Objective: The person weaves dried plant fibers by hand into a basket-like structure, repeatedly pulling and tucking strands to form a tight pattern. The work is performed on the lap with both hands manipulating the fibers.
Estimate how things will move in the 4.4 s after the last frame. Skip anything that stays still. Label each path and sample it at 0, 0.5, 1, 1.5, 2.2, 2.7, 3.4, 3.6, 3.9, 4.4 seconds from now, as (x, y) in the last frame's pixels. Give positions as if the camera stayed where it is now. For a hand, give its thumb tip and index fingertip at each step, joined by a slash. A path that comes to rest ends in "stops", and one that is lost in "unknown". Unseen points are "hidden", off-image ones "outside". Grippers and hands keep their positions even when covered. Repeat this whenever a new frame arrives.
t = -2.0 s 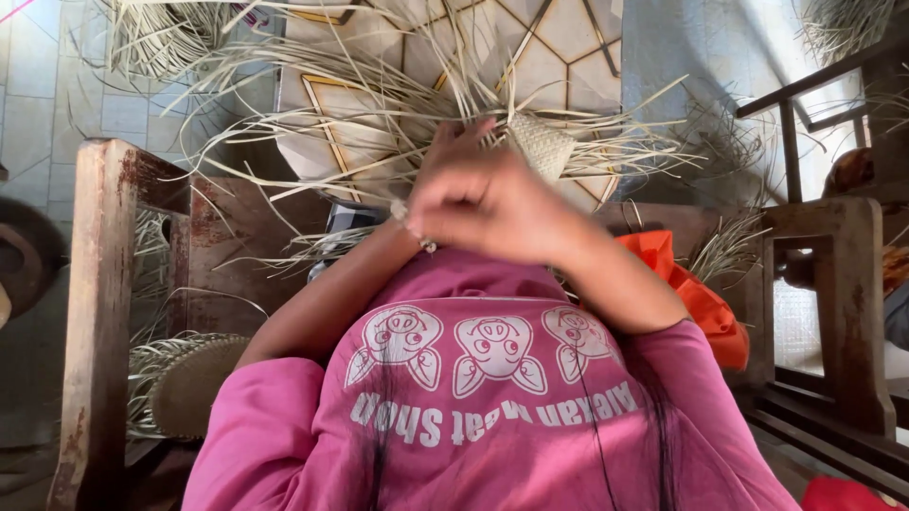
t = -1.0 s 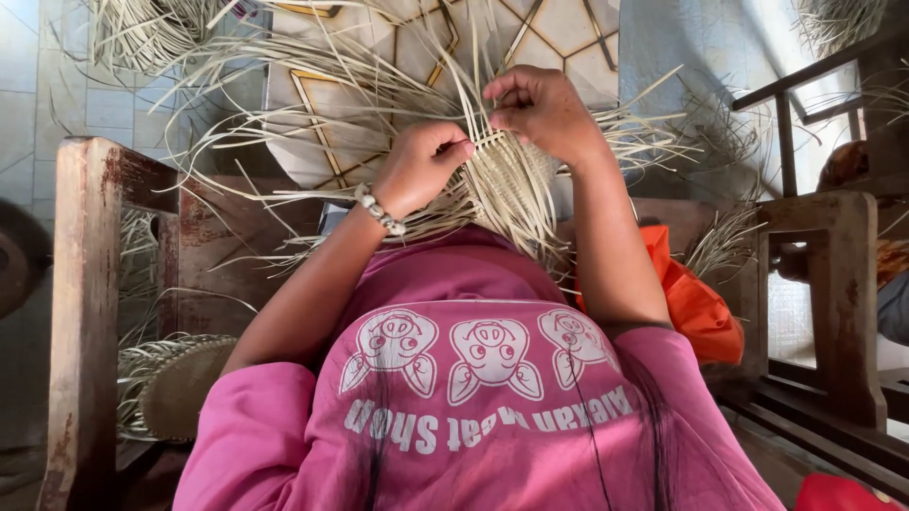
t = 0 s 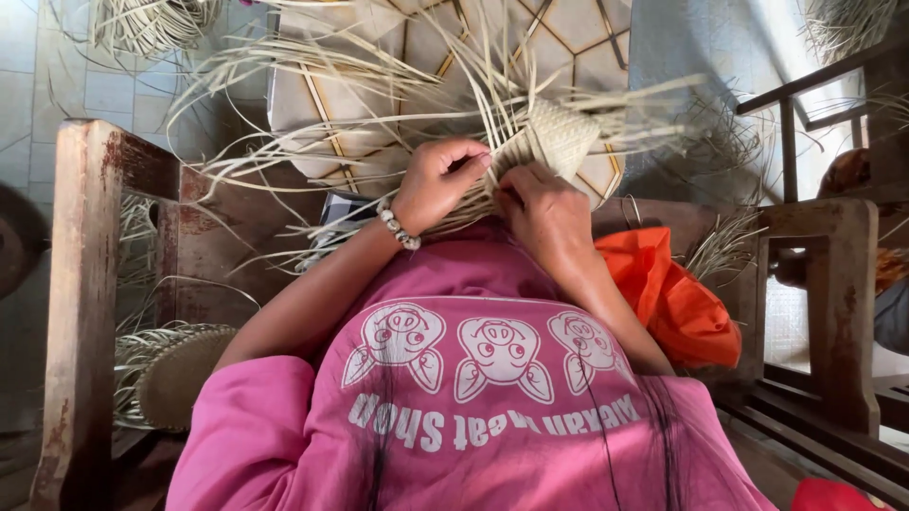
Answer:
partly woven straw basket with loose strands: (540, 148) (535, 162) (525, 169) (535, 155) (526, 183) (526, 183) (523, 182) (522, 185) (521, 182) (515, 188)
right hand: (502, 197)/(503, 186) (502, 164)/(500, 158) (488, 163)/(489, 158) (497, 201)/(493, 199) (526, 154)/(541, 154) (542, 150)/(546, 152) (518, 145)/(522, 147) (520, 160)/(522, 148) (489, 175)/(496, 165) (488, 149)/(486, 147)

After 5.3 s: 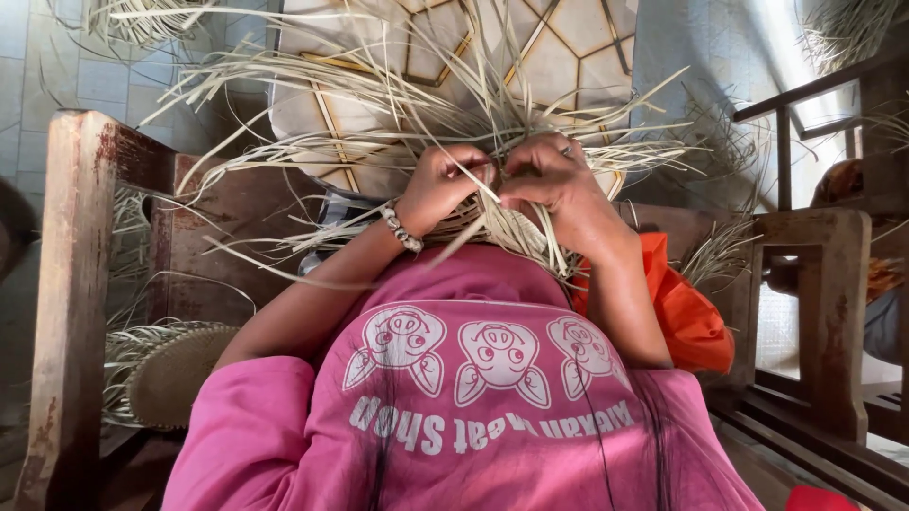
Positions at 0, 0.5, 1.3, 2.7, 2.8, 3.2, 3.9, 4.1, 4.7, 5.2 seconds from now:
right hand: (504, 202)/(500, 202) (519, 170)/(520, 159) (492, 141)/(495, 146) (489, 190)/(501, 190) (500, 168)/(510, 172) (491, 151)/(503, 141) (508, 179)/(521, 185) (507, 182)/(515, 187) (511, 156)/(519, 148) (509, 182)/(517, 182)

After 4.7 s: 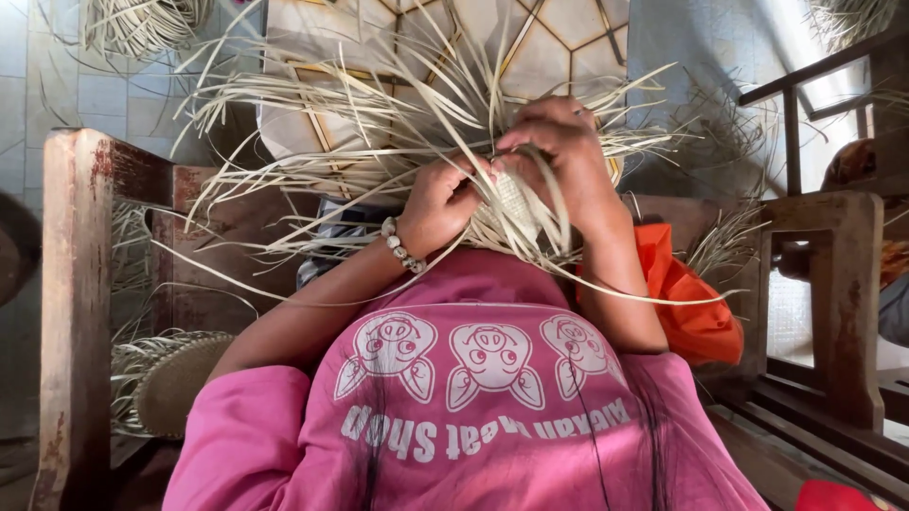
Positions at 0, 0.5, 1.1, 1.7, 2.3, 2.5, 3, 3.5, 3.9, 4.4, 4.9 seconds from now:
partly woven straw basket with loose strands: (514, 199) (515, 202) (518, 201) (506, 184) (528, 87) (520, 91) (533, 121) (531, 134) (522, 150) (516, 151) (530, 157)
left hand: (497, 180)/(495, 175) (495, 173)/(492, 169) (495, 173)/(492, 172) (475, 160)/(490, 155) (492, 68)/(492, 85) (489, 70)/(464, 98) (503, 102)/(490, 113) (511, 63)/(501, 45) outside/(371, 36) (464, 141)/(471, 144) (431, 145)/(434, 157)
right hand: (499, 157)/(506, 149) (498, 184)/(505, 184) (499, 178)/(498, 177) (497, 156)/(496, 155) (579, 228)/(543, 199) (625, 213)/(624, 178) (526, 154)/(553, 108) (531, 186)/(553, 191) (569, 175)/(580, 192) (495, 106)/(480, 95) (514, 130)/(513, 125)

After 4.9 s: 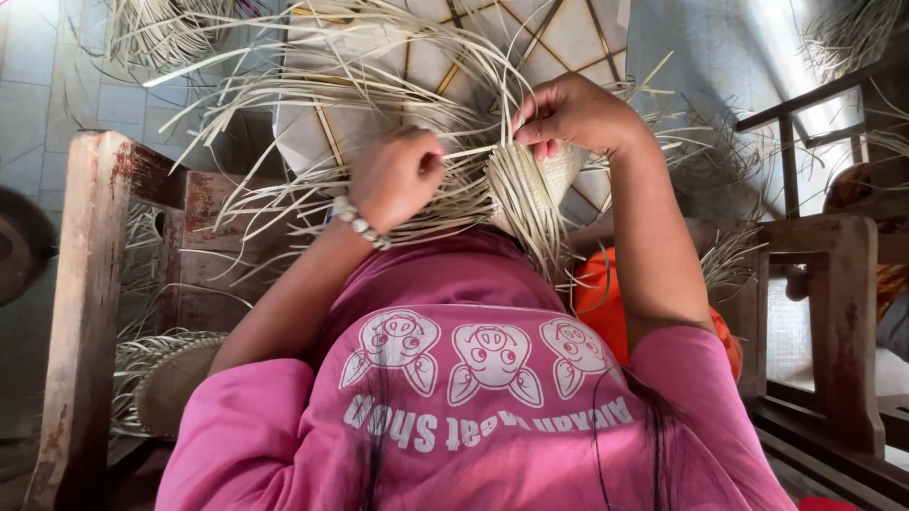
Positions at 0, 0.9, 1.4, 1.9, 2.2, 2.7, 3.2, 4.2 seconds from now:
partly woven straw basket with loose strands: (531, 168) (528, 175) (522, 179) (521, 194) (531, 159) (555, 129) (533, 136) (543, 139)
left hand: (437, 153)/(439, 164) (499, 155)/(464, 178) (492, 164)/(494, 165) (485, 163)/(490, 167) (481, 161)/(485, 159) (505, 131)/(511, 129) (491, 232)/(497, 235) (478, 230)/(473, 219)
right hand: (516, 141)/(516, 136) (502, 142)/(504, 143) (483, 134)/(482, 138) (495, 192)/(502, 184) (541, 235)/(552, 225) (559, 212)/(580, 196) (542, 204)/(559, 196) (532, 209)/(551, 206)

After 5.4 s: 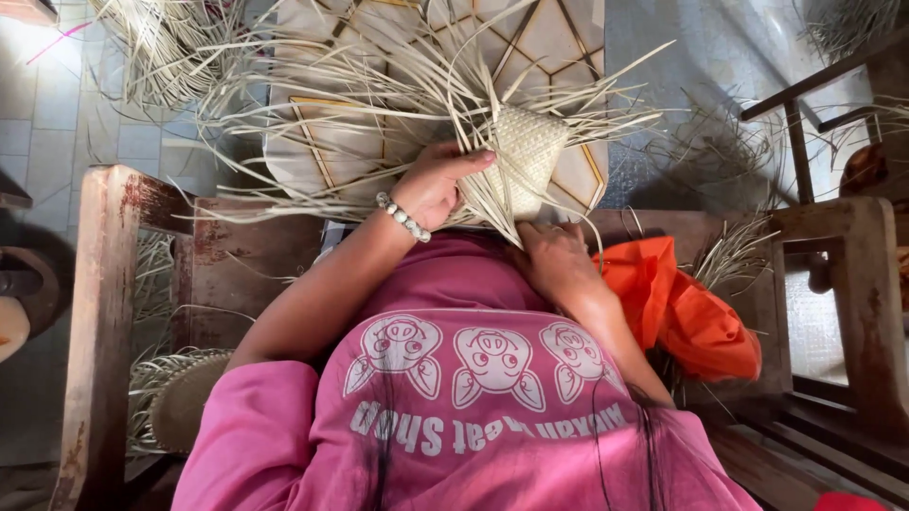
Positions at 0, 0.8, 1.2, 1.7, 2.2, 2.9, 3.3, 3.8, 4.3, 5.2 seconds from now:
partly woven straw basket with loose strands: (520, 153) (515, 166) (516, 167) (518, 168) (518, 165) (527, 167) (509, 170) (512, 168) (507, 174) (508, 182)
left hand: (496, 162)/(491, 156) (491, 169)/(491, 140) (493, 149)/(489, 158) (505, 144)/(503, 140) (501, 141)/(501, 135) (510, 131)/(496, 155) (474, 264)/(462, 270) (476, 156)/(486, 146) (474, 145)/(476, 141) (457, 152)/(467, 150)
right hand: (510, 250)/(523, 242) (503, 127)/(494, 143) (489, 128)/(487, 125) (493, 117)/(503, 128) (504, 111)/(505, 119) (375, 281)/(363, 277) (535, 126)/(521, 117) (499, 149)/(495, 147) (499, 149)/(497, 149) (505, 150)/(499, 156)

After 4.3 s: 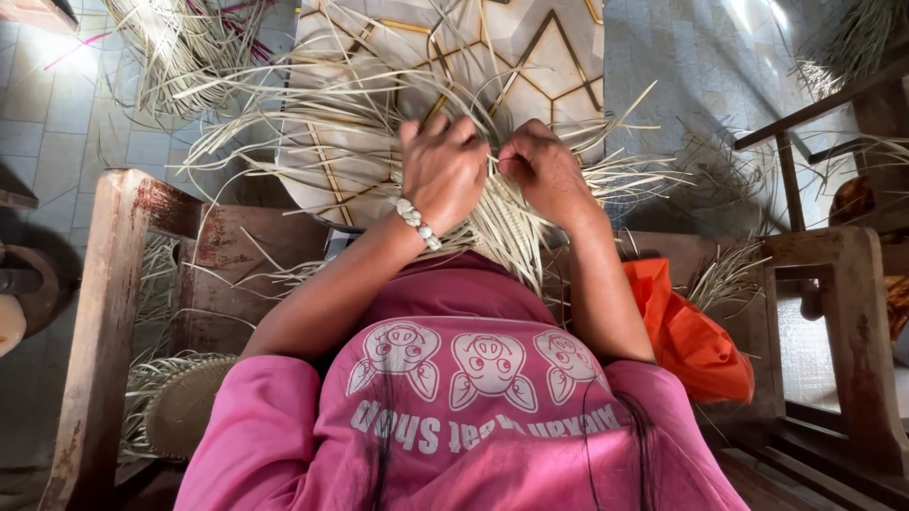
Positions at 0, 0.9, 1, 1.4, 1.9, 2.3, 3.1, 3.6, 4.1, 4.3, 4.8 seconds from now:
partly woven straw basket with loose strands: (511, 190) (513, 197) (517, 200) (522, 206) (511, 212) (516, 206) (523, 218) (526, 221) (523, 224) stops
left hand: (481, 161)/(483, 157) (464, 167)/(475, 165) (468, 178)/(485, 174) (487, 167)/(494, 170) (359, 59)/(353, 64) (481, 186)/(472, 193) (481, 218)/(484, 226) (480, 224)/(483, 230) stops
right hand: (504, 166)/(503, 165) (510, 167)/(504, 172) (512, 171)/(507, 173) (509, 171)/(512, 171) (504, 176)/(501, 178) (506, 164)/(504, 153) (501, 186)/(498, 185) (500, 197)/(498, 194) (496, 196)/(488, 190) (500, 190)/(495, 185) (489, 215)/(494, 204)

